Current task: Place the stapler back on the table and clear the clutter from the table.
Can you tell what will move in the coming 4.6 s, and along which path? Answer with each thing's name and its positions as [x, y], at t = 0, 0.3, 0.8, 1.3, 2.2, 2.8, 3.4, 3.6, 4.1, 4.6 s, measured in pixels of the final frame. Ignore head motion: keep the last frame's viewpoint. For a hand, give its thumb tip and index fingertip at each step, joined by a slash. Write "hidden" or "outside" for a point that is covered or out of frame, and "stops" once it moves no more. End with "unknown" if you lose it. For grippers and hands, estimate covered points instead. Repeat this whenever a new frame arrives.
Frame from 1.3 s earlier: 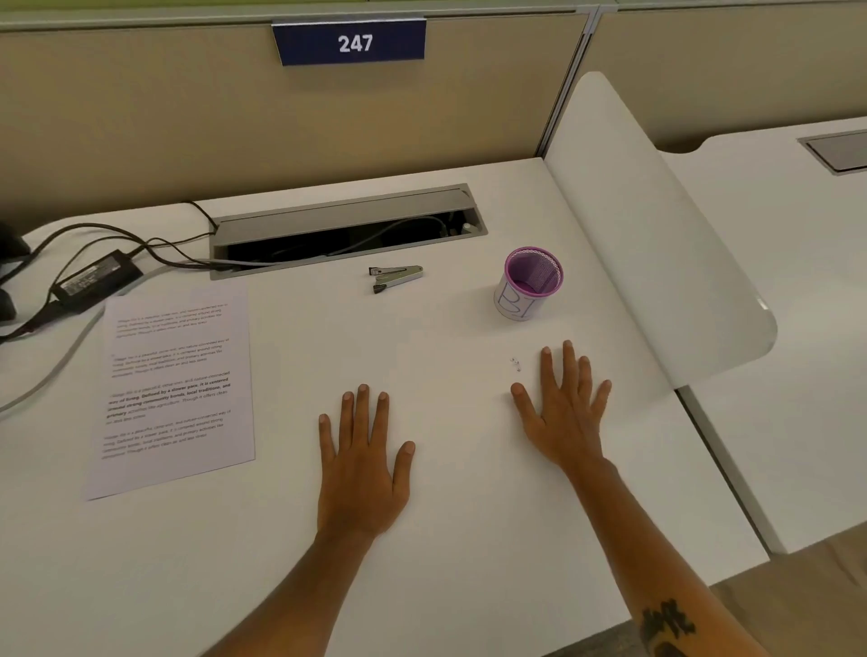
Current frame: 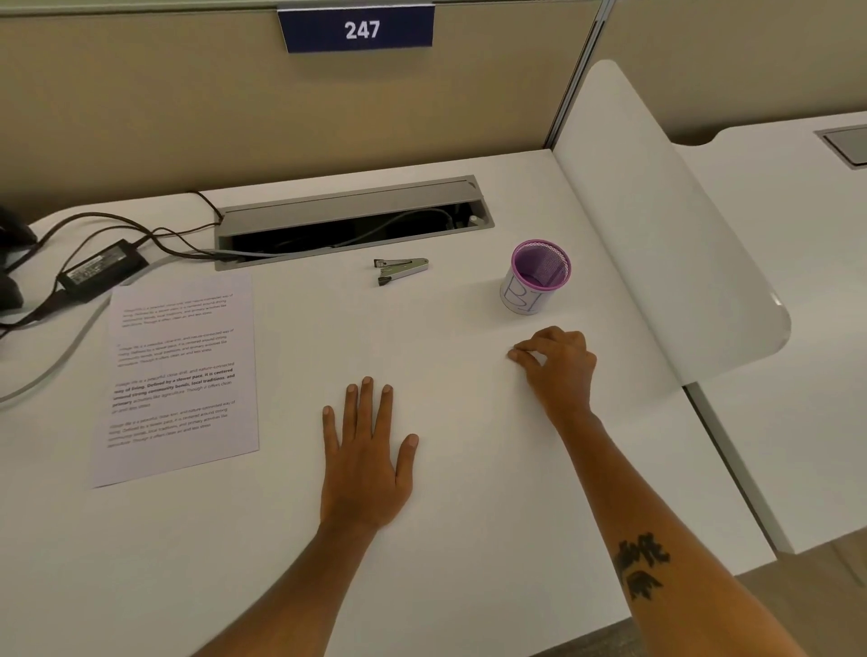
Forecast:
small bunch of loose metal staples: hidden hidden [511, 351] [560, 270] hidden hidden hidden hidden hidden hidden
right hand: [514, 352]/[518, 350] [523, 354]/[520, 357] [530, 358]/[523, 359] [571, 263]/[567, 277] [566, 264]/[556, 257] [529, 361]/[532, 349] [513, 359]/[517, 351] stops

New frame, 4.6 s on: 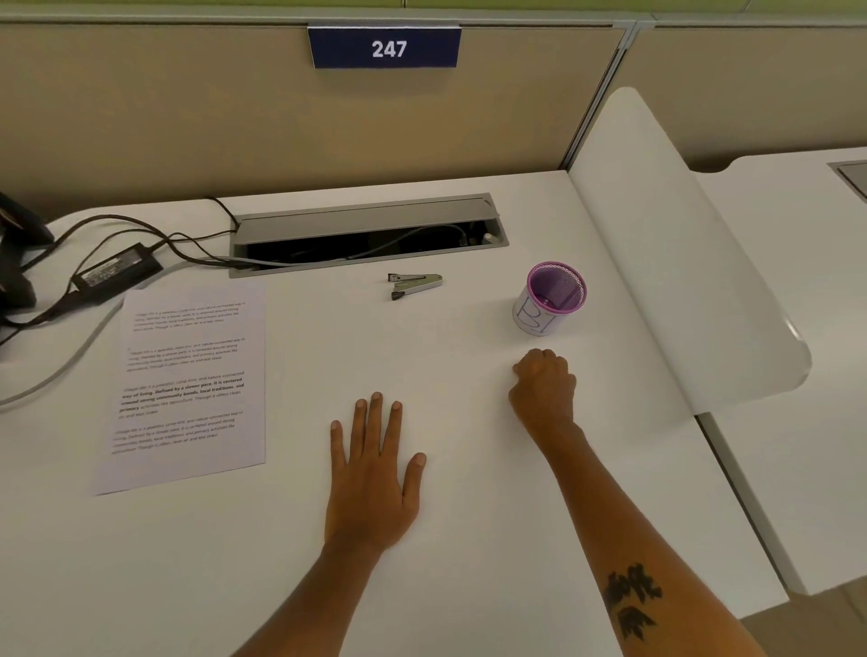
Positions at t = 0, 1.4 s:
right hand: [526, 374]/[526, 372] [590, 281]/[578, 281]

